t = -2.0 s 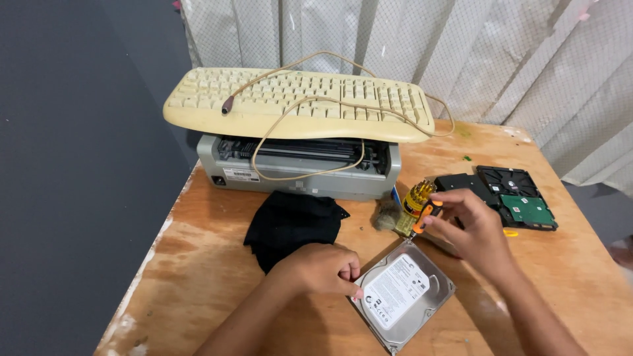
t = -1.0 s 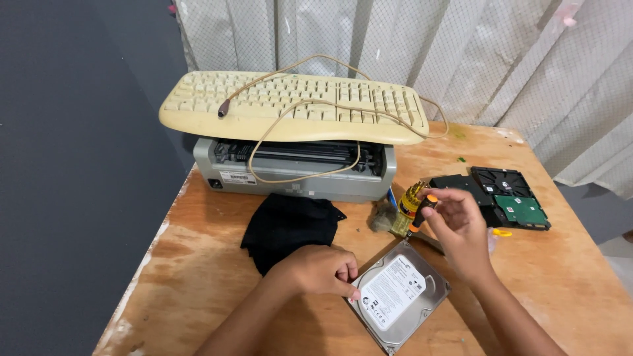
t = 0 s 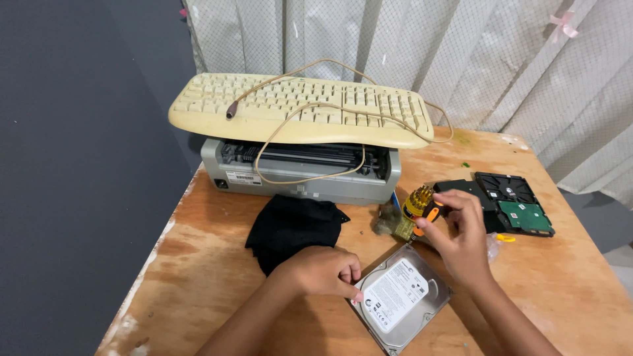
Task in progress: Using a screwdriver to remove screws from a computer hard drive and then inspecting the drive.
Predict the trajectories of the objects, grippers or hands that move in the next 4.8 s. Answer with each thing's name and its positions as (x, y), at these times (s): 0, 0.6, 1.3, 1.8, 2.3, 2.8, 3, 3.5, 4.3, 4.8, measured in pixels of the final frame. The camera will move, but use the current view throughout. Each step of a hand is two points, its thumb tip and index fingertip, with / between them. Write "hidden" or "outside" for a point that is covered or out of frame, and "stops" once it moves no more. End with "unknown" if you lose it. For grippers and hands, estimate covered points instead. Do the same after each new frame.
orange and black screwdriver: (427, 220) (424, 216) (428, 221) (432, 217) (428, 219) (432, 217) (428, 217) (430, 217) (495, 218) (496, 225)
left hand: (360, 301)/(355, 281) (360, 301)/(355, 283) (361, 300)/(356, 281) (442, 234)/(434, 207) (429, 223)/(431, 201) (437, 238)/(432, 212) (425, 238)/(424, 215) (421, 245)/(417, 211) (382, 221)/(377, 224) (388, 234)/(397, 232)
right hand: (421, 221)/(435, 196) (428, 217)/(429, 195) (421, 223)/(431, 201) (432, 218)/(437, 204) (435, 217)/(425, 199) (428, 219)/(431, 203) (425, 222)/(430, 193) (435, 228)/(434, 194) (504, 226)/(517, 186) (506, 235)/(518, 204)

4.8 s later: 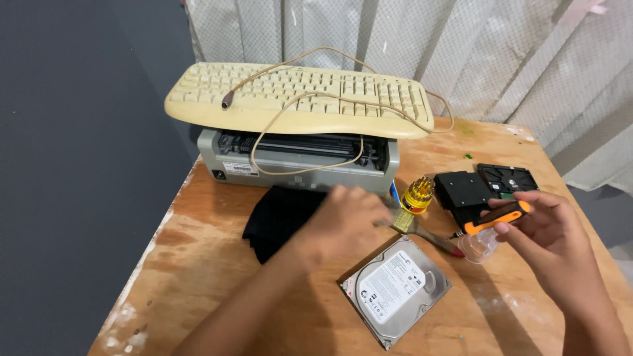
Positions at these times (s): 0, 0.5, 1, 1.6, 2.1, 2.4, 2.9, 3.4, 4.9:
orange and black screwdriver: (494, 219) (500, 221) (446, 218) (395, 200) stops
silver hard drive with white label: (395, 290) (402, 293) (389, 301) (385, 280) stops
left hand: (383, 227)/(393, 225) (392, 341)/(437, 260) outside/(379, 252) (433, 312)/(375, 232) (433, 313)/(373, 232) (432, 313)/(372, 232) (432, 313)/(373, 232) (431, 310)/(373, 232) (396, 201)/(399, 187)
right hand: (504, 229)/(517, 198) (509, 230)/(525, 197) (453, 229)/(464, 199) (395, 206)/(410, 181) (388, 207)/(400, 182) (389, 208)/(402, 182) (392, 209)/(402, 183) (386, 197)/(404, 186) (398, 202)/(395, 183)

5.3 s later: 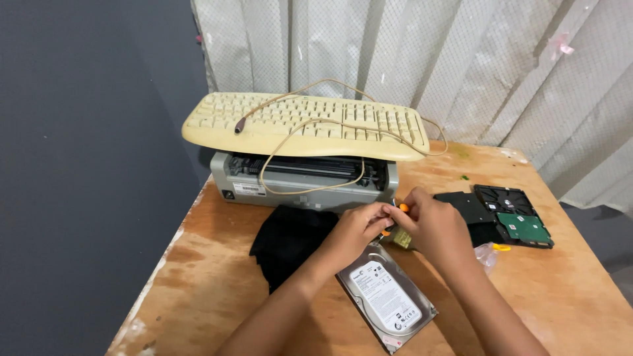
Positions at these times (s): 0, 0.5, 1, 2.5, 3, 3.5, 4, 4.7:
orange and black screwdriver: (395, 220) (391, 217) (387, 216) (392, 216) (389, 217) (388, 217) (387, 218) (415, 210)
left hand: (390, 224)/(395, 211) (389, 228)/(390, 206) (391, 235)/(386, 210) (395, 233)/(396, 209) (391, 236)/(391, 209) (386, 233)/(391, 215) (391, 238)/(388, 219) (377, 237)/(380, 232)
right hand: (389, 213)/(409, 211) (391, 214)/(381, 202) (386, 211)/(396, 206) (386, 215)/(386, 204) (388, 215)/(390, 204) (387, 221)/(385, 198) (382, 221)/(388, 202) (413, 214)/(413, 192)

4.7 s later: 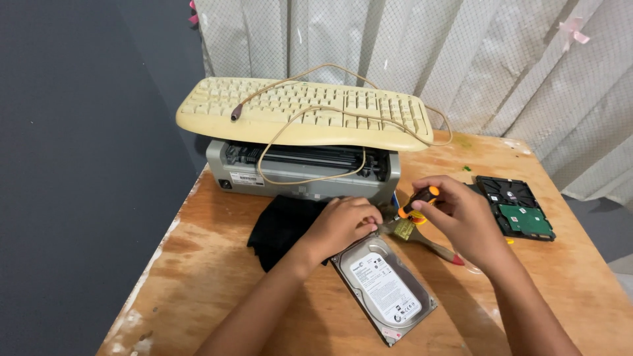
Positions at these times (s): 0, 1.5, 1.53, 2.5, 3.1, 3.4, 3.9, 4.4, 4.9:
orange and black screwdriver: (416, 203) (453, 221) (453, 222) (452, 228) (426, 230) (423, 232) (423, 232) (424, 234) (414, 224)
silver hard drive with white label: (384, 288) (384, 288) (384, 288) (388, 296) (408, 288) stops
left hand: (376, 229)/(380, 225) (389, 225)/(390, 231) (390, 225)/(389, 231) (354, 311)/(406, 266) (413, 328)/(405, 243) (413, 328)/(402, 245) (415, 329)/(402, 243) (414, 329)/(401, 243) (409, 241)/(411, 214)
right hand: (414, 207)/(415, 184) (456, 225)/(456, 205) (456, 225)/(456, 205) (453, 228)/(453, 208) (425, 236)/(440, 215) (423, 238)/(437, 217) (420, 239)/(434, 218) (422, 240)/(436, 219) (413, 228)/(419, 207)

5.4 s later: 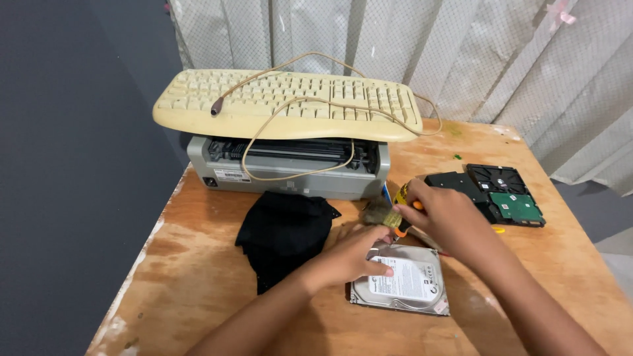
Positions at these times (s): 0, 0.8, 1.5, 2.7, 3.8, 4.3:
orange and black screwdriver: (407, 220) (407, 217) (407, 217) (411, 218) (425, 212) (459, 222)
left hand: (395, 273)/(391, 240) (408, 227)/(405, 212) (403, 232)/(403, 206) (401, 235)/(403, 219) (389, 235)/(396, 235) (379, 231)/(378, 240)
right hand: (398, 209)/(415, 207) (412, 223)/(407, 203) (415, 217)/(402, 209) (406, 218)/(406, 204) (426, 217)/(436, 199) (467, 225)/(474, 206)

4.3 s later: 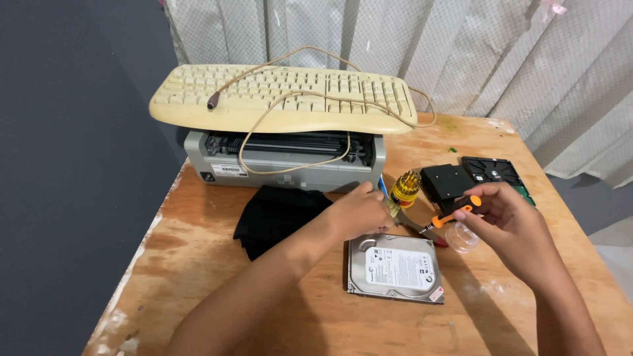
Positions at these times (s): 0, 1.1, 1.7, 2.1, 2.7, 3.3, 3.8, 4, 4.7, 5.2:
orange and black screwdriver: (453, 213) (412, 218) (402, 218) (401, 217) (398, 214) (400, 216) (396, 214) (396, 209) (390, 215) (395, 211)
silver hard drive with white label: (395, 268) (381, 293) (379, 293) (378, 294) (374, 297) (407, 296) stops
left hand: (375, 224)/(374, 232) (390, 306)/(361, 262) (390, 306)/(360, 263) (385, 277)/(373, 239) (394, 226)/(397, 208) (402, 283)/(379, 229) (402, 281)/(373, 222) (400, 281)/(379, 232) (387, 229)/(380, 193) (404, 216)/(403, 192)
right hand: (460, 216)/(467, 197) (415, 223)/(418, 201) (403, 223)/(405, 201) (403, 225)/(410, 198) (392, 212)/(405, 191) (398, 219)/(409, 196) (394, 220)/(399, 193) (404, 215)/(412, 184) (389, 220)/(389, 198) (396, 212)/(402, 191)

